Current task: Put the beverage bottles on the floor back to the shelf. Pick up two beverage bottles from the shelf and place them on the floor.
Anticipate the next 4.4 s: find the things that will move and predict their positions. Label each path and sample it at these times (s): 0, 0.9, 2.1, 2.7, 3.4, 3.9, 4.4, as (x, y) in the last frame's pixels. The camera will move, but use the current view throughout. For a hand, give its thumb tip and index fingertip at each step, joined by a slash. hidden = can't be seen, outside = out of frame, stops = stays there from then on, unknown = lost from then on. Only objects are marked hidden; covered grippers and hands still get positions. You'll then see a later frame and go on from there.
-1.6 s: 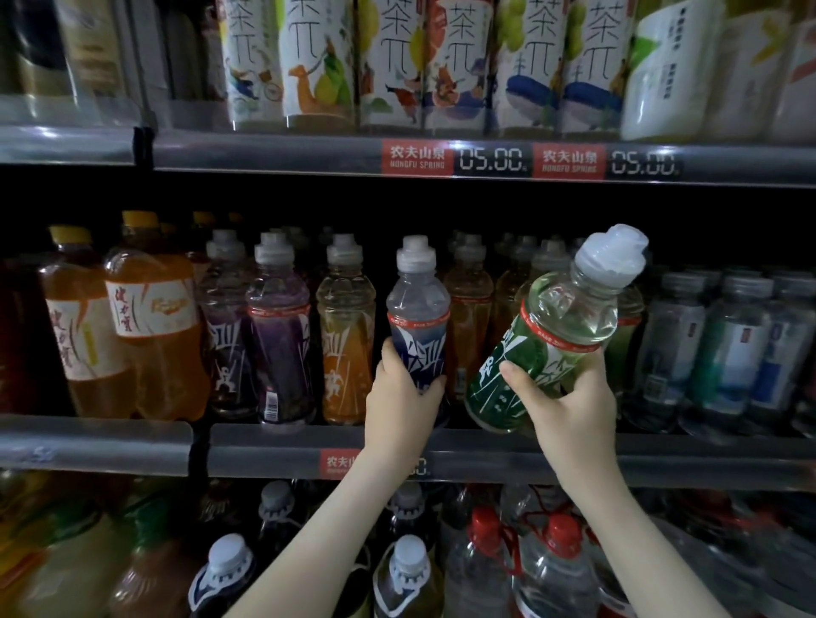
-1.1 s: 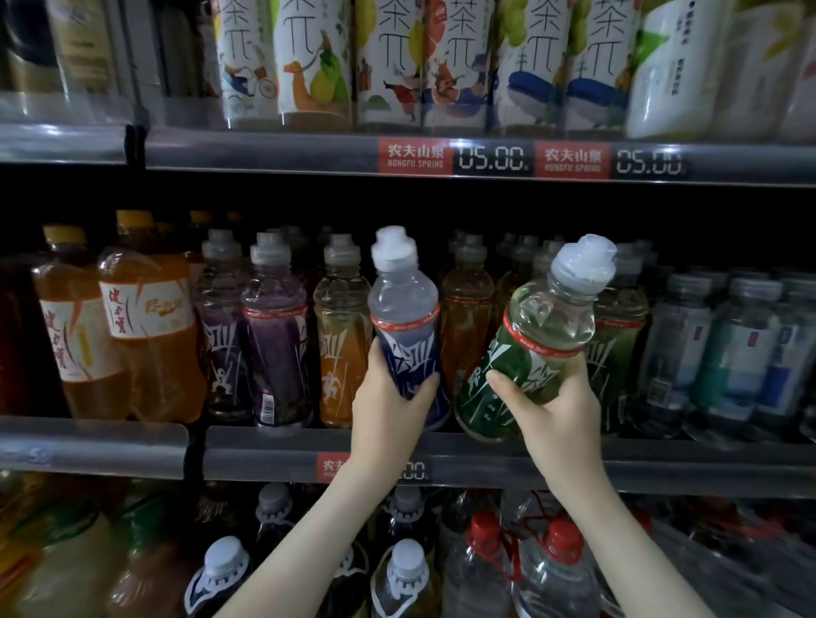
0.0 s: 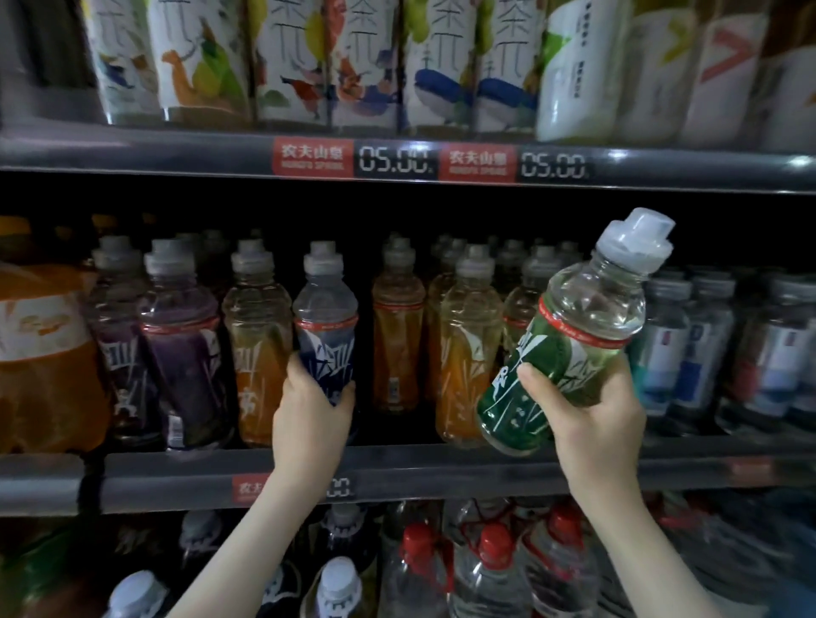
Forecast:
green sports drink bottle: (567, 342) (756, 378) (608, 337) (598, 342) stops
blue sports drink bottle: (326, 342) (350, 358) (350, 358) (329, 348) (271, 338) stops
orange sports drink bottle: (259, 347) (259, 347) (259, 347) (259, 347) (259, 347) (343, 351) (390, 351)
clear bottle with yellow and white label: hidden (635, 305) (439, 360) (16, 449) (54, 436) (87, 434) (49, 424)
left hand: (350, 383)/(300, 352) (625, 332)/(599, 269) (425, 330)/(388, 246) (111, 390)/(48, 298) (130, 389)/(74, 303) (159, 384)/(110, 299) (113, 373)/(60, 291)
right hand: (531, 371)/(561, 343) (706, 396)/(752, 378) (563, 362)/(642, 320) (305, 384)/(379, 313) (235, 359)/(299, 284) (327, 368)/(369, 283) (294, 356)/(321, 277)

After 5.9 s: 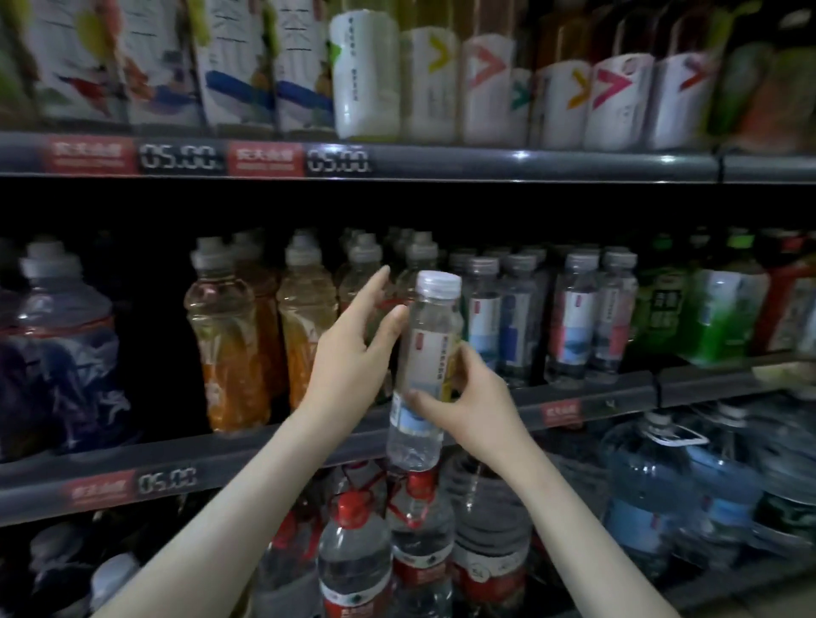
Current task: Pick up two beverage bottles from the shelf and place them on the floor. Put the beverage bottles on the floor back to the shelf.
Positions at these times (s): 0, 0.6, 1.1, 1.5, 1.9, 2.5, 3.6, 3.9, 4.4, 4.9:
clear bottle with yellow and white label: (426, 372) (656, 327) (710, 306) (676, 305) (672, 309) (634, 309) (688, 303) (657, 301) (643, 295) (640, 302)
clear bottle with blue and white label: (518, 321) (518, 321) (518, 321) (518, 321) (518, 321) (518, 321) (518, 321) (518, 321) (553, 319) (538, 304)
clear bottle with pink and white label: (574, 319) (574, 319) (565, 314) (551, 304) (550, 302) (550, 302) (561, 328) (556, 313) stops
clear bottle with pink and white label: (613, 315) (613, 315) (613, 315) (630, 314) (609, 315) (625, 311) (666, 284) stops
left hand: (406, 312)/(389, 262) (577, 344)/(602, 292) (591, 291)/(585, 239) (632, 296)/(629, 240) (600, 275)/(603, 245) (618, 290)/(622, 257) (580, 286)/(585, 236) (533, 334)/(545, 271) (577, 287)/(560, 253) (509, 279)/(498, 241)
right hand: (400, 393)/(424, 346) (626, 337)/(665, 314) (676, 317)/(718, 294) (650, 314)/(685, 290) (649, 322)/(676, 296) (623, 326)/(642, 304) (664, 317)/(692, 294) (634, 315)/(660, 286) (618, 312)/(645, 282) (604, 323)/(641, 292)

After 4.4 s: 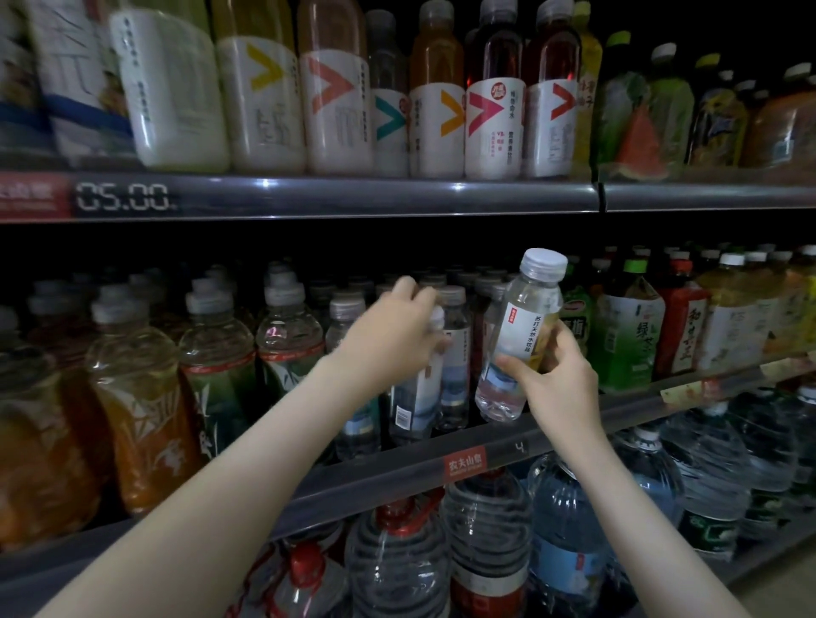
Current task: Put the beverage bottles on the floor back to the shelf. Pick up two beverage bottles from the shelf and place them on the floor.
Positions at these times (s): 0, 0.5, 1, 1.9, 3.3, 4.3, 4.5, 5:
clear bottle with yellow and white label: (522, 336) (514, 347) (409, 365) (396, 367) stops
clear bottle with blue and white label: (416, 376) (370, 373) (296, 342) (555, 309) (514, 342) stops
clear bottle with pink and white label: (493, 329) (493, 329) (493, 329) (493, 329) (472, 322) (476, 350) stops
large green tea bottle with green cap: (626, 329) (626, 329) (626, 329) (626, 329) (626, 329) (634, 312) (630, 321) (699, 301)
left hand: (450, 333)/(434, 292) (349, 337)/(337, 291) (266, 244)/(260, 202) (387, 370)/(372, 304) (459, 395)/(455, 336) (665, 324)/(605, 284) (648, 339)/(613, 290) (719, 310)/(664, 268)
right hand: (497, 357)/(524, 321) (478, 373)/(517, 334) (387, 387)/(414, 361) (523, 344)/(560, 308) (479, 344)/(488, 331) (626, 300)/(632, 274) (624, 302)/(626, 291) (714, 256)/(681, 263)

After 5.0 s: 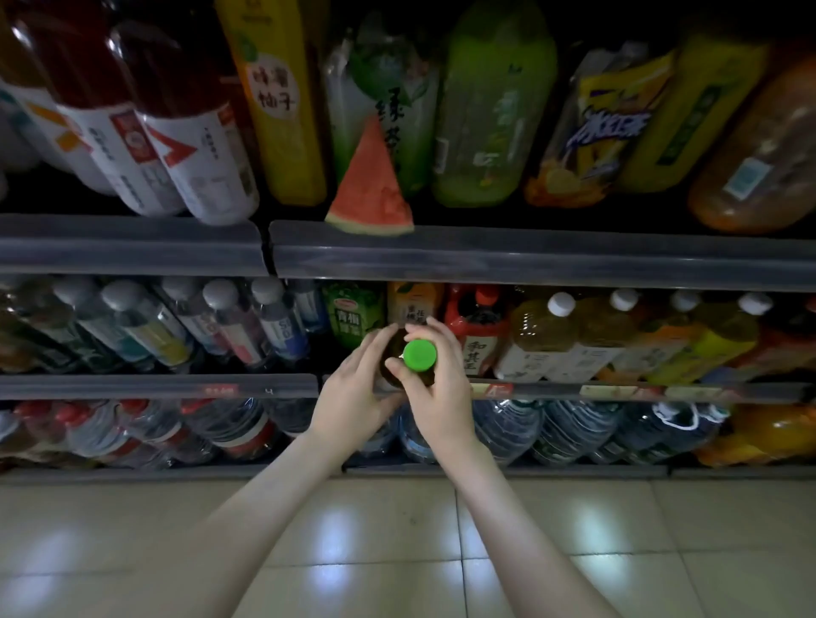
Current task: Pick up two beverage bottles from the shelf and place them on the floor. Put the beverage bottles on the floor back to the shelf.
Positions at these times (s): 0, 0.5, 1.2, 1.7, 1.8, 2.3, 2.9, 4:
large green tea bottle with green cap: (408, 370) (668, 451) (783, 455) (767, 473) (771, 479) (796, 461) (688, 384) (647, 384)
large orange peach tea bottle: (654, 342) (654, 342) (654, 342) (673, 362) (672, 372) (668, 386) (548, 401) (390, 347)
left hand: (401, 392)/(392, 325) (724, 454)/(687, 364) (690, 334)/(691, 289) (721, 346)/(696, 320) (731, 362)/(702, 331) (746, 365)/(719, 333) (602, 381)/(582, 354) (403, 325)/(380, 301)
right hand: (389, 357)/(401, 331) (705, 384)/(711, 383) (813, 394)/(814, 398) (804, 412)/(796, 414) outside/(805, 419) outside (695, 312)/(694, 313) (454, 350)/(469, 301)

